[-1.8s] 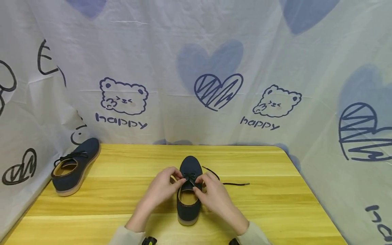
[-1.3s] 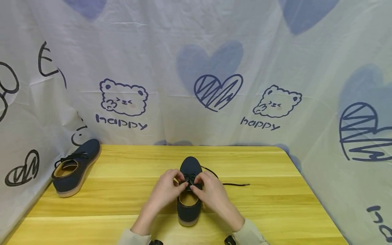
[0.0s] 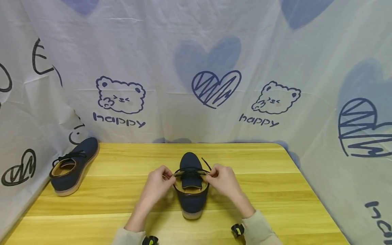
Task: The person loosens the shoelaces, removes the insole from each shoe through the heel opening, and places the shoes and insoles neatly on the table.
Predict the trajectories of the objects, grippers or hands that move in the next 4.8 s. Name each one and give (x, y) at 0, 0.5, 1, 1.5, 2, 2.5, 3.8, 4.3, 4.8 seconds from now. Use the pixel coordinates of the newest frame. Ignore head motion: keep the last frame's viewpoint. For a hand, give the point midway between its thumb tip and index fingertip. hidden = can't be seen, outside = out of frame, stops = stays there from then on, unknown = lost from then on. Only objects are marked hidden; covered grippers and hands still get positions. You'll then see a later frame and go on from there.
left hand: (173, 175) (172, 174) (178, 176) (182, 177) (182, 179) (181, 175) (178, 181) stops
right hand: (207, 174) (209, 173) (203, 176) (199, 177) (199, 179) (201, 179) (200, 168) stops

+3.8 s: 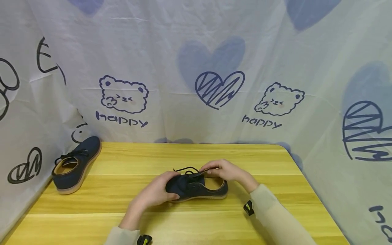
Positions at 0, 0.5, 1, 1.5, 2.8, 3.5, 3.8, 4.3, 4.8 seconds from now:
right hand: (202, 169) (202, 168) (204, 169) (204, 173) (205, 179) (203, 177) (203, 175) stops

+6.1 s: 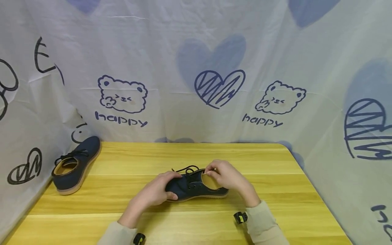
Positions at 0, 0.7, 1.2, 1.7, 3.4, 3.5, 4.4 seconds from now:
tan insole: (209, 181) (212, 181) (210, 181) (209, 180) (213, 180) (214, 179) (221, 180)
right hand: (204, 171) (215, 170) (212, 175) (212, 184) (225, 181) (227, 181) (235, 181)

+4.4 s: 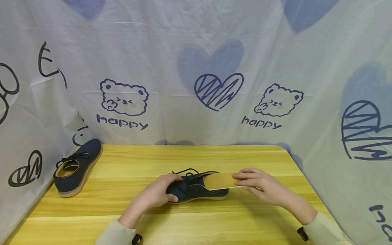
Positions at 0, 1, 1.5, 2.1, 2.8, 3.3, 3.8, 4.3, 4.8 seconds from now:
tan insole: (220, 181) (233, 181) (239, 183) (249, 158) (278, 148) (287, 157) (288, 164) (289, 167) (290, 170)
right hand: (235, 182) (249, 185) (257, 189) (262, 171) (281, 160) (289, 165) (286, 172) (284, 173) (272, 158)

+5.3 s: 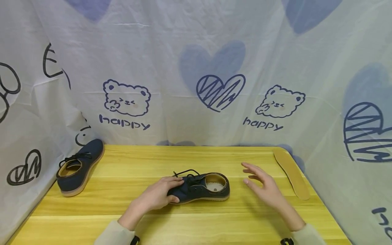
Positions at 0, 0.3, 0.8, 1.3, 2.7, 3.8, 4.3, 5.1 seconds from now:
navy lace-up shoe: (198, 189) (198, 189) (198, 189) (198, 190) (187, 195) (167, 168) stops
left hand: (181, 187) (181, 187) (181, 186) (181, 185) (180, 195) (159, 169) (152, 168) (95, 153)
right hand: (240, 169) (225, 176) (217, 178) (219, 182) (195, 196) (172, 169) stops

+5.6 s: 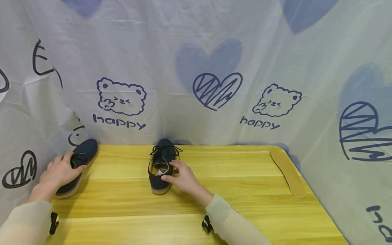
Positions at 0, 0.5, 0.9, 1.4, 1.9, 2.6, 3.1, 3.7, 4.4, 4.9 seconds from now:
navy lace-up shoe: (75, 168) (80, 171) (89, 177) (99, 185) (112, 191) (126, 201) (132, 204) (152, 212) (183, 213) (188, 213)
left hand: (84, 156) (88, 160) (97, 164) (108, 171) (120, 178) (133, 187) (139, 194) (152, 195) (180, 201) (187, 199)

